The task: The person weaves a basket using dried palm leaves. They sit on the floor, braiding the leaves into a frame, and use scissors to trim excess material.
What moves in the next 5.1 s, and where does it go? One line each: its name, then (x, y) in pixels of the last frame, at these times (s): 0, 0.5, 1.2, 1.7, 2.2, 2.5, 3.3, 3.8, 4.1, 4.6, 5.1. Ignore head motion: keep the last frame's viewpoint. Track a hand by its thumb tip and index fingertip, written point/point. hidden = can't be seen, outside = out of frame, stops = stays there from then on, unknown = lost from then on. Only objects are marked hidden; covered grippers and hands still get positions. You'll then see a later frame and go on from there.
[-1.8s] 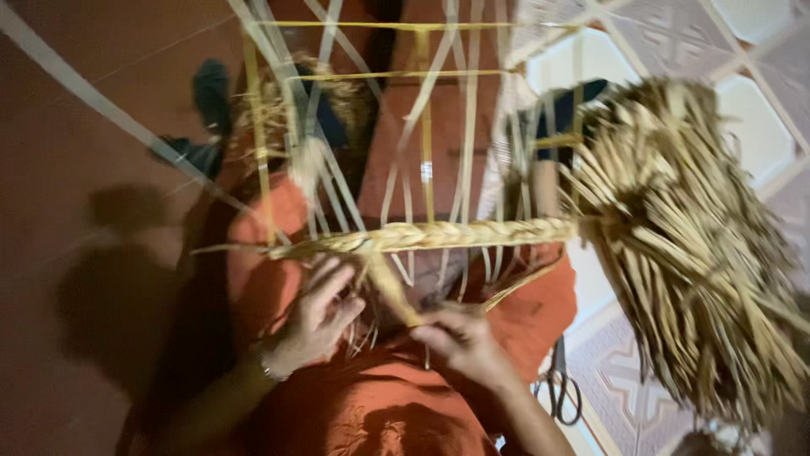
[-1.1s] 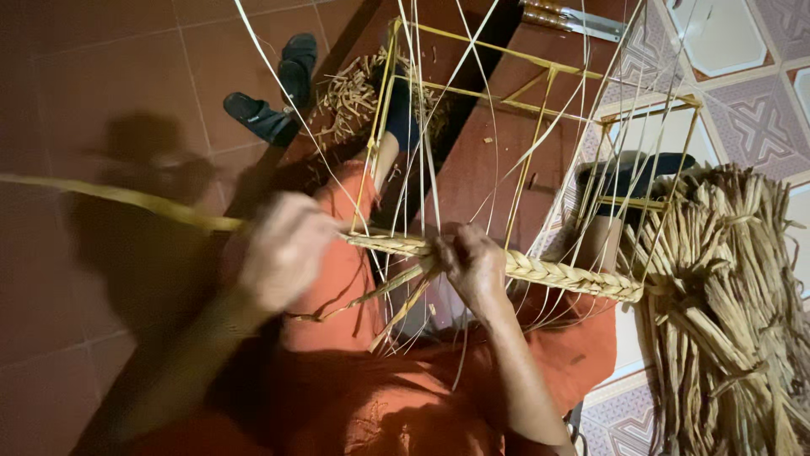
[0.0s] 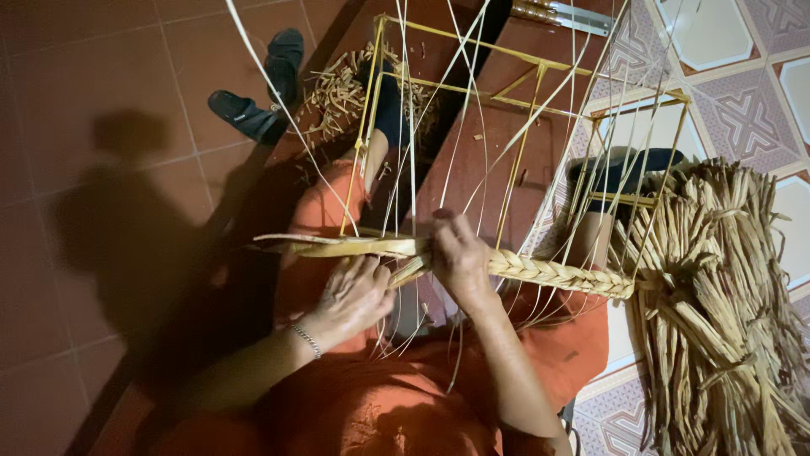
left hand: (391, 285)/(381, 269) (395, 228)/(398, 223) (398, 254)/(407, 251) (363, 254)/(365, 237) (351, 252)/(348, 242) (350, 261)/(354, 252) (405, 217)/(403, 221) (343, 242)/(349, 243) (352, 273)/(348, 261) (348, 234)/(342, 196) (327, 282)/(317, 258)
right hand: (431, 232)/(434, 231) (426, 242)/(423, 234) (421, 233)/(414, 229) (415, 233)/(412, 236) (417, 225)/(424, 210) (418, 246)/(407, 233) (417, 241)/(411, 236) (407, 235)/(402, 224) (400, 227)/(401, 225) (387, 249)/(385, 228) (418, 219)/(415, 221)

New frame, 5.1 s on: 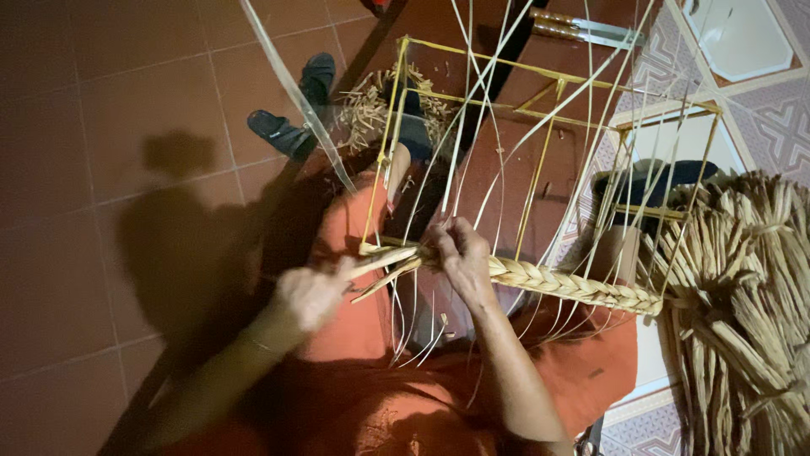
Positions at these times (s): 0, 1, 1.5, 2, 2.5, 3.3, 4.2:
wire basket frame with braided edge: (525, 193) (531, 192) (532, 191) (534, 190) (532, 192) (488, 189) (410, 165)
left hand: (349, 292)/(340, 269) (393, 290)/(385, 256) (393, 245)/(396, 232) (418, 225)/(414, 223) (388, 258)/(381, 220) (325, 244)/(325, 245) (276, 217)/(268, 214)
right hand: (439, 232)/(436, 234) (432, 239)/(426, 227) (426, 246)/(423, 237) (428, 240)/(422, 236) (417, 246)/(410, 238) (404, 254)/(409, 233) (637, 283)/(636, 289)

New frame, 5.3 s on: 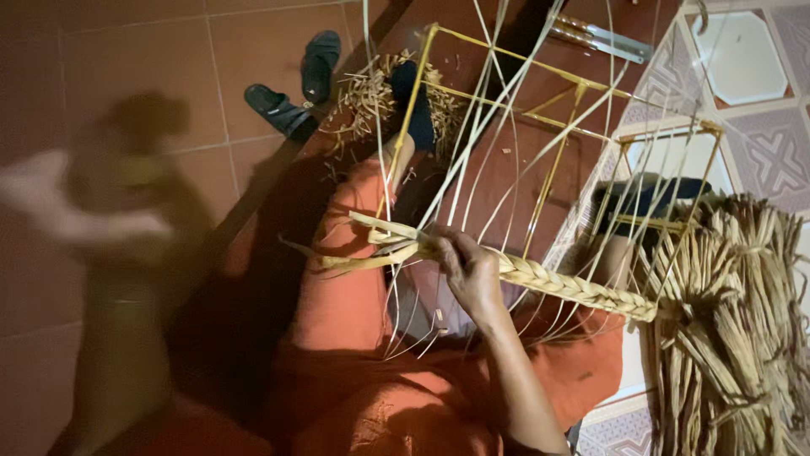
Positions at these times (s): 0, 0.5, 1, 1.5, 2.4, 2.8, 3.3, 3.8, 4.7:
single dried leaf strand: hidden (323, 234) (325, 208) (332, 220) (338, 243) (358, 269) (345, 268) (347, 267) (381, 116)
left hand: (157, 152)/(150, 134) (420, 237)/(415, 225) (417, 240)/(421, 236) (366, 254)/(379, 239) (394, 192)/(391, 183) (359, 206)/(382, 218) (382, 224)/(379, 196) (363, 223)/(352, 213) (387, 235)/(386, 230)
right hand: (440, 243)/(437, 227) (443, 247)/(442, 241) (438, 227)/(438, 226) (414, 233)/(409, 211) (423, 232)/(413, 231) (413, 222)/(410, 221) (404, 233)/(410, 214) (408, 214)/(425, 202) (425, 219)/(422, 218)

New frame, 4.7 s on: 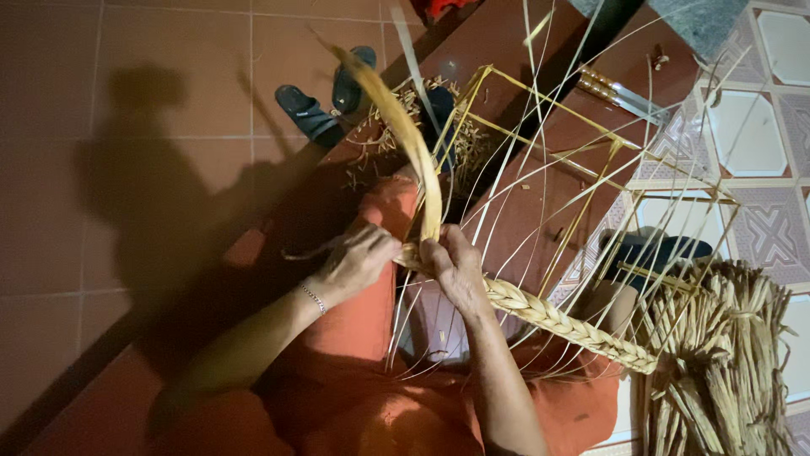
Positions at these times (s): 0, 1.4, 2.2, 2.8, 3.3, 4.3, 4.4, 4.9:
wire basket frame with braided edge: (551, 238) (548, 240) (546, 235) (543, 231) (510, 219) (570, 150) (596, 150) (617, 158)
single dried leaf strand: (408, 137) (449, 184) (345, 198) (352, 203) (340, 206) (338, 55) (356, 48) (459, 7)
left hand: (394, 252)/(394, 247) (365, 216)/(368, 198) (261, 157)/(297, 166) (360, 221)/(358, 220) (329, 213)/(326, 213) (313, 70)/(313, 67) (312, 47)/(312, 41) (422, 9)/outside
right hand: (434, 242)/(431, 241) (401, 251)/(406, 230) (449, 312)/(446, 303) (469, 351)/(466, 341) (598, 355)/(592, 343) (578, 268)/(575, 251) (597, 258)/(599, 241) (630, 282)/(630, 268)

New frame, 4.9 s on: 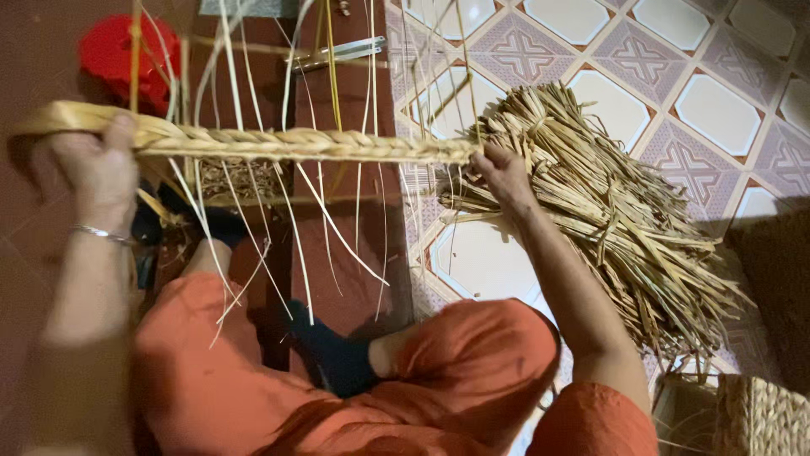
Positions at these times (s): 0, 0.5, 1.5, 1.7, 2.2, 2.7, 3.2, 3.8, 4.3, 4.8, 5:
wire basket frame with braided edge: (304, 108) (320, 135) (466, 104) (470, 110) (470, 110) (491, 116) (472, 113) (432, 79) stops
black-handled scissors: (528, 370) (528, 370) (528, 370) (528, 370) (528, 370) (528, 370) (528, 370) (528, 370) outside (387, 242) (314, 129)
single dried leaf strand: (70, 117) (129, 159) (326, 108) (337, 113) (337, 113) (354, 144) (345, 153) (324, 128) stops
left hand: (124, 119)/(100, 102) (147, 170)/(148, 174) (325, 140)/(324, 151) (310, 163)/(302, 164) (287, 247)/(282, 234) (312, 232)/(311, 230) (351, 140)/(341, 110) (312, 161)/(318, 137) (330, 173)/(339, 148) (349, 136)/(359, 133) (329, 158)/(347, 152)
right hand: (476, 156)/(472, 146) (474, 251)/(470, 227) (577, 301)/(576, 296) (534, 328)/(538, 321) (530, 207)/(526, 198) (436, 139)/(441, 129) (444, 178)/(447, 164) (580, 296)/(597, 287) outside (500, 155)/(528, 113) (349, 191)/(340, 141)

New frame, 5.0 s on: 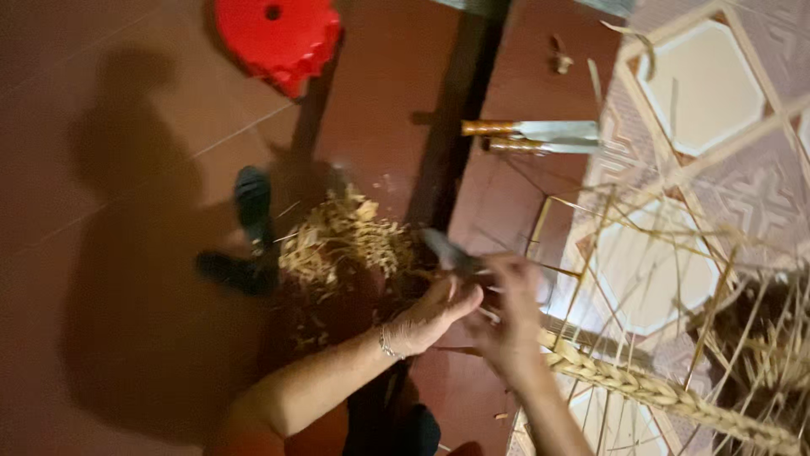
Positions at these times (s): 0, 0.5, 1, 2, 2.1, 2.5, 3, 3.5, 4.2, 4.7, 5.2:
black-handled scissors: (471, 266) (318, 371) (376, 261) outside outside outside outside outside outside outside outside
left hand: (469, 286)/(487, 270) (327, 370)/(341, 362) (385, 276)/(387, 289) outside outside outside outside outside outside outside outside
right hand: (472, 317)/(487, 266) (331, 396)/(328, 365) (358, 291)/(380, 237) outside outside outside outside outside outside outside outside

